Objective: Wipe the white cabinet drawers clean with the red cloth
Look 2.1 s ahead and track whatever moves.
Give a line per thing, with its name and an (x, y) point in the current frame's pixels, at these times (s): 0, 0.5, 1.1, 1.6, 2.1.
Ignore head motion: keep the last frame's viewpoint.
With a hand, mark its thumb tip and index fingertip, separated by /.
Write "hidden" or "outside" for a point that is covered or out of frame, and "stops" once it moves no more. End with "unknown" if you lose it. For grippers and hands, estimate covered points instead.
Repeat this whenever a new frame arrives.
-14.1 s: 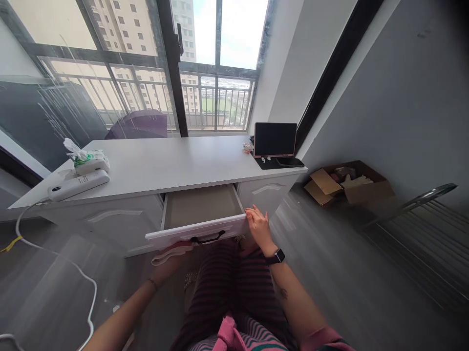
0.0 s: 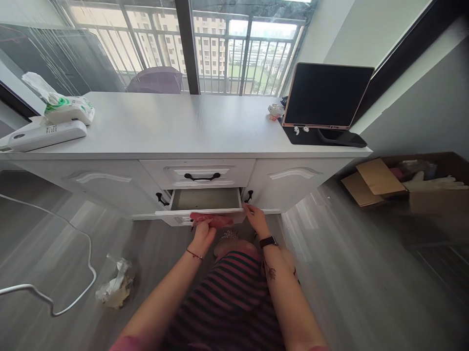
red cloth with white lettering: (212, 219) (193, 237) (162, 265) (151, 274) (157, 294)
white drawer with black handle: (205, 207) (199, 211) (201, 207) (201, 197) (198, 201)
right hand: (244, 206)/(241, 207) (200, 234)/(199, 228) (202, 221)/(201, 221) (204, 211)/(205, 196) (181, 238)/(177, 234)

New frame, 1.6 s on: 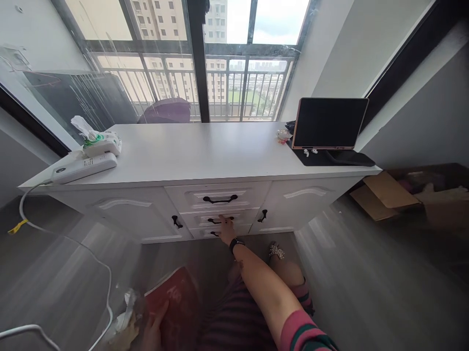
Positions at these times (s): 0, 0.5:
red cloth with white lettering: (174, 307) (187, 332)
left hand: (171, 303)/(166, 300) (177, 319)/(175, 313)
right hand: (221, 232)/(220, 217) (206, 265)/(201, 260)

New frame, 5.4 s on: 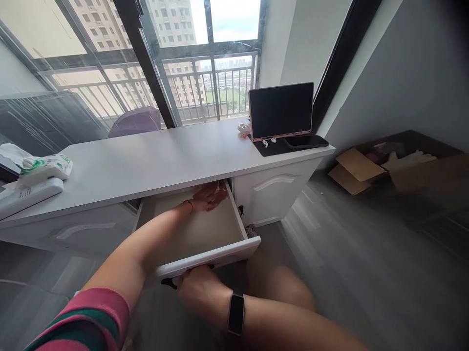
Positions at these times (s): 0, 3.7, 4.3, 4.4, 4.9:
red cloth with white lettering: (214, 193) (199, 237) outside outside (125, 258)
white drawer with black handle: (194, 249) (189, 253) (178, 260) (177, 258) (178, 236)
left hand: (218, 204)/(219, 192) (194, 242)/(205, 238) outside outside (164, 253)/(139, 241)
right hand: (185, 289)/(187, 294) (179, 296)/(185, 290) (237, 254)/(236, 245) (232, 248)/(229, 243) (224, 227)/(218, 217)

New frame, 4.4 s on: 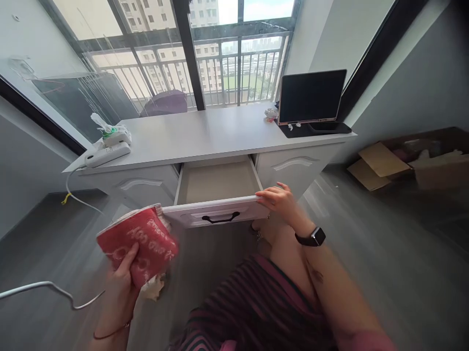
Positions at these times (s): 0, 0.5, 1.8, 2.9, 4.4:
red cloth with white lettering: (139, 246) (181, 197) (203, 211) (217, 193) hidden
white drawer with black handle: (218, 200) (219, 186) (218, 184) (218, 179) (214, 171)
left hand: (139, 243)/(134, 235) (205, 200)/(190, 188) (198, 219)/(211, 215) (218, 204)/(231, 198) unknown
right hand: (259, 197)/(256, 195) (254, 183)/(248, 177) (262, 175)/(253, 177) (262, 174)/(253, 177) (223, 182)/(219, 173)

